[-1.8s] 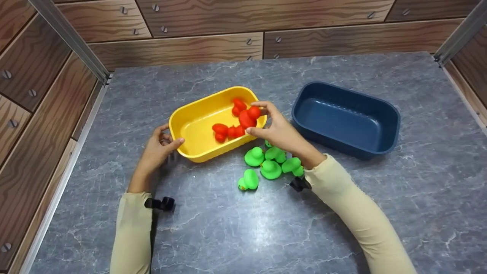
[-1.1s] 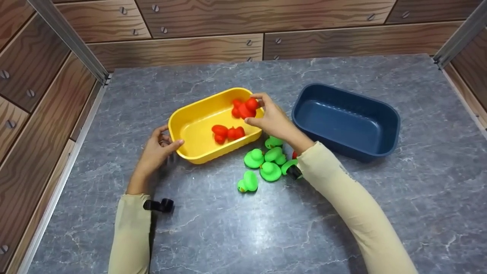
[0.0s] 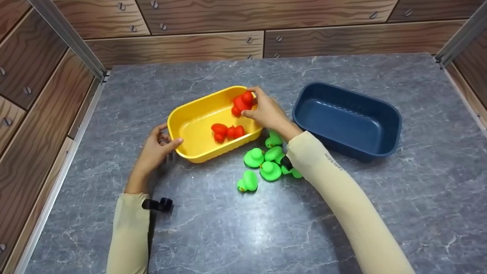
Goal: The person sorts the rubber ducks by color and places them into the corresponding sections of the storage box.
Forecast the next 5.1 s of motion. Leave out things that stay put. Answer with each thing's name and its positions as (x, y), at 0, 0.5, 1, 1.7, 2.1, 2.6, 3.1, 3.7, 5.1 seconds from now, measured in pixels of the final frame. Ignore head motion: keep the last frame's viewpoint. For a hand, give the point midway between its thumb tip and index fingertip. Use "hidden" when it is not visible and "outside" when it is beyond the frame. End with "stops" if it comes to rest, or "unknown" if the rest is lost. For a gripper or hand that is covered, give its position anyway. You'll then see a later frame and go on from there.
red rubber duck: (243, 101) (242, 103) (237, 116) (224, 112) stops
right hand: (251, 107) (250, 108) (251, 105) (272, 103) (278, 116) (305, 128) (312, 145) (312, 161) (310, 162)

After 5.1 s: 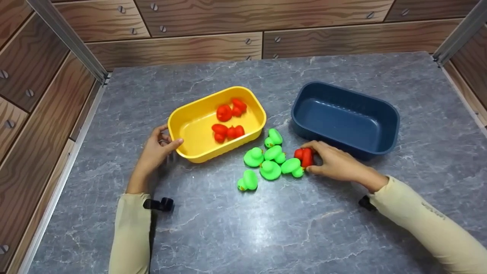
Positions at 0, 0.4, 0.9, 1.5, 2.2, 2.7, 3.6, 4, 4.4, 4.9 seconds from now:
red rubber duck: (304, 157) (306, 156) (306, 149) (298, 138) (281, 124) (268, 111) (258, 102) (255, 101) (256, 104) (242, 128)
right hand: (309, 161) (310, 161) (310, 154) (301, 145) (285, 131) (273, 118) (263, 108) stops

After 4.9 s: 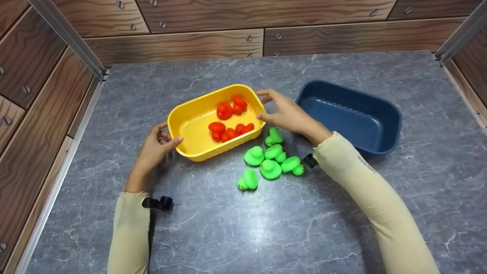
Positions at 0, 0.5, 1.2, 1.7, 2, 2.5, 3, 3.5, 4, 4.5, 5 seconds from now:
left hand: (185, 134) (184, 133) (183, 133) (181, 127) (181, 124) (194, 128) (214, 138) (246, 161) (253, 171) (258, 175) (257, 176)
right hand: (263, 109) (268, 110) (273, 108) (289, 105) (301, 106) (325, 112) (340, 124) (364, 132) (396, 138) (416, 147) (402, 148)

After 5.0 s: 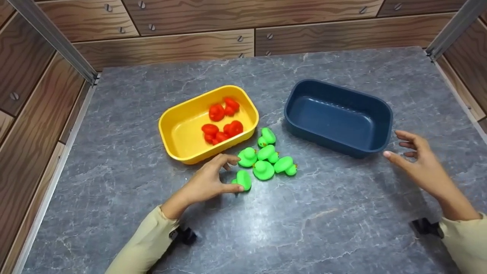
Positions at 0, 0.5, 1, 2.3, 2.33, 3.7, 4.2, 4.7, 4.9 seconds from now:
green rubber duck: (242, 180) (242, 180) (242, 180) (246, 174) (246, 173) (283, 137) (298, 119) (308, 99) (314, 97)
left hand: (249, 177) (249, 179) (249, 183) (252, 177) (252, 176) (287, 142) (303, 125) (313, 107) (318, 105)
right hand: (394, 145) (390, 139) (386, 137) stops

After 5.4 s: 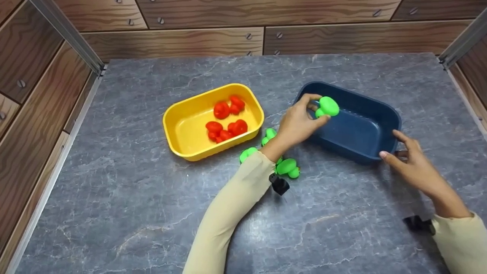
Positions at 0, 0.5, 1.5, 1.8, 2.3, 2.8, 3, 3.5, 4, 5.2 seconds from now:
green rubber duck: (327, 107) (364, 144) stops
left hand: (329, 112) (328, 109) (307, 127) (295, 133) (274, 146) (267, 158) (269, 162) (272, 169) (272, 171) (275, 175)

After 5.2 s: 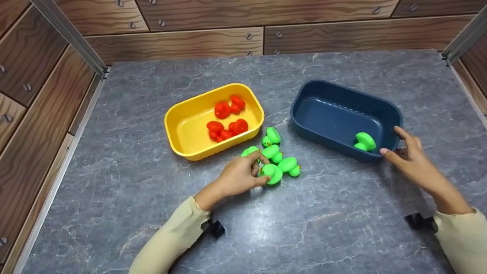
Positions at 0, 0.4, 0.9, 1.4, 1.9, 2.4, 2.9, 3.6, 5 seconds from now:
green rubber duck: (272, 174) (277, 169) (282, 157) (295, 147) (313, 139) (328, 128) (330, 121) (331, 109) (306, 117)
left hand: (276, 174) (280, 171) (284, 159) (296, 150) (312, 143) (327, 132) (329, 124) (330, 114) (328, 114)

